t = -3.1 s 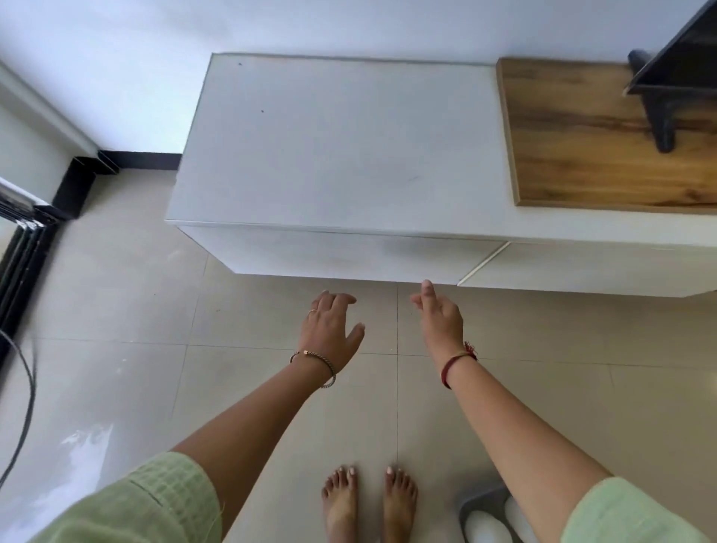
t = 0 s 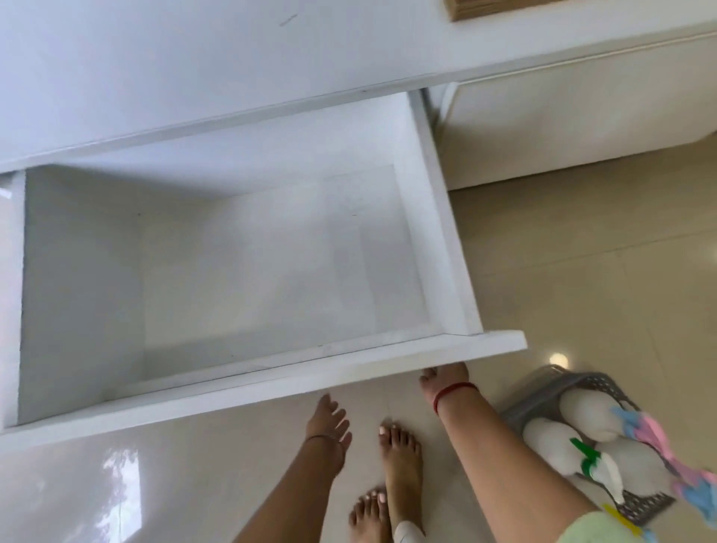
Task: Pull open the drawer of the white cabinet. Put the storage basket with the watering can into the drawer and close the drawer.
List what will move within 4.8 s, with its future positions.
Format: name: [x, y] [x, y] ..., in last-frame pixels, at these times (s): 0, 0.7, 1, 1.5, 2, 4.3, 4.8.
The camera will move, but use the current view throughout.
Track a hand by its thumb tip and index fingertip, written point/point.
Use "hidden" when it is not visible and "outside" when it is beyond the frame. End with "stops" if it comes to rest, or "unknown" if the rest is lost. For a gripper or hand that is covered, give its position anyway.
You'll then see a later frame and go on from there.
white cabinet drawer: [252, 280] [251, 309] stops
gray basket of spray bottles: [594, 459] [594, 459] [594, 459] [594, 459] [587, 479] outside [505, 203]
left hand: [325, 391]/[339, 397] [498, 469]/[499, 476] [508, 492]/[506, 501] [506, 504]/[487, 498] [499, 514]/[490, 500] [492, 292]/[512, 293] [246, 248]/[258, 247]
right hand: [435, 359]/[423, 353] [703, 381]/[692, 378] [707, 430]/[696, 421] [657, 427]/[652, 408] [647, 431]/[637, 424] outside outside

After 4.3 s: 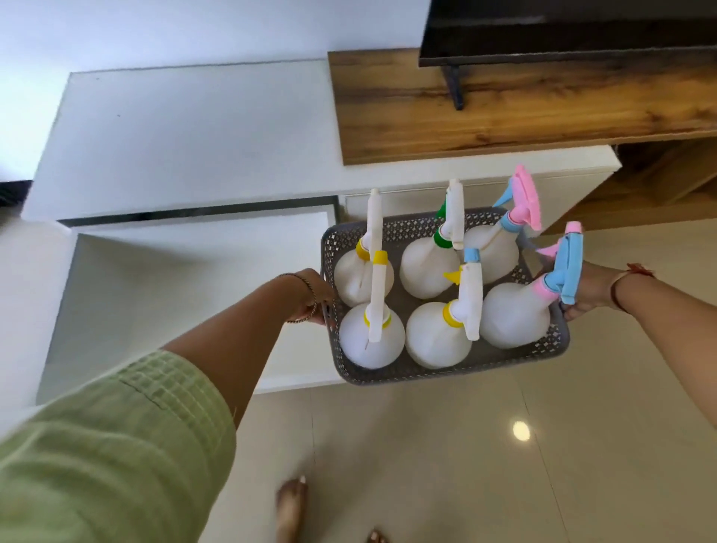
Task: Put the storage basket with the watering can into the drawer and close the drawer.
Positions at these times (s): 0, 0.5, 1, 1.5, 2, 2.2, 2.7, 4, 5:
white cabinet drawer: [196, 291] [196, 291] [196, 291] [196, 291] [196, 291] [196, 291] [196, 291] [196, 291] [257, 330]
gray basket of spray bottles: [443, 298] [287, 249] [199, 258] [195, 272] [192, 281] [191, 281] [187, 289] [163, 281] [163, 281]
left hand: [325, 300]/[334, 302] [208, 268]/[213, 267] [130, 287]/[136, 285] [133, 307]/[141, 305] [141, 309]/[140, 309] [146, 307]/[144, 309] [150, 305]/[146, 305] [121, 311]/[125, 304] [137, 421]/[142, 378]
right hand: [545, 298]/[536, 271] [428, 261]/[423, 251] [325, 265]/[328, 244] [306, 274]/[301, 265] [293, 277]/[299, 281] [294, 284]/[296, 286] [291, 304]/[290, 307] [314, 295]/[311, 295] [256, 386]/[260, 356]

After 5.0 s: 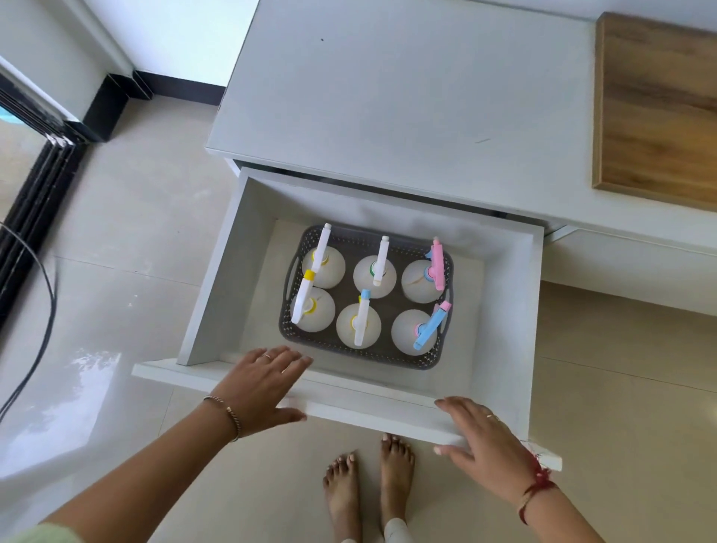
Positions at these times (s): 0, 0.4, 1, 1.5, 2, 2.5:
white cabinet drawer: [364, 313] [368, 303] [378, 264] [381, 253] [385, 236] [390, 214]
left hand: [300, 432]/[300, 376] [317, 383]/[295, 375] [328, 310]/[307, 296] [300, 252]/[317, 267] [309, 231]/[334, 239] [318, 178]/[348, 179]
right hand: [433, 440]/[432, 396] [439, 423]/[435, 403] [450, 337]/[451, 328] [531, 296]/[527, 330] [517, 268]/[499, 259] [514, 221]/[511, 219]

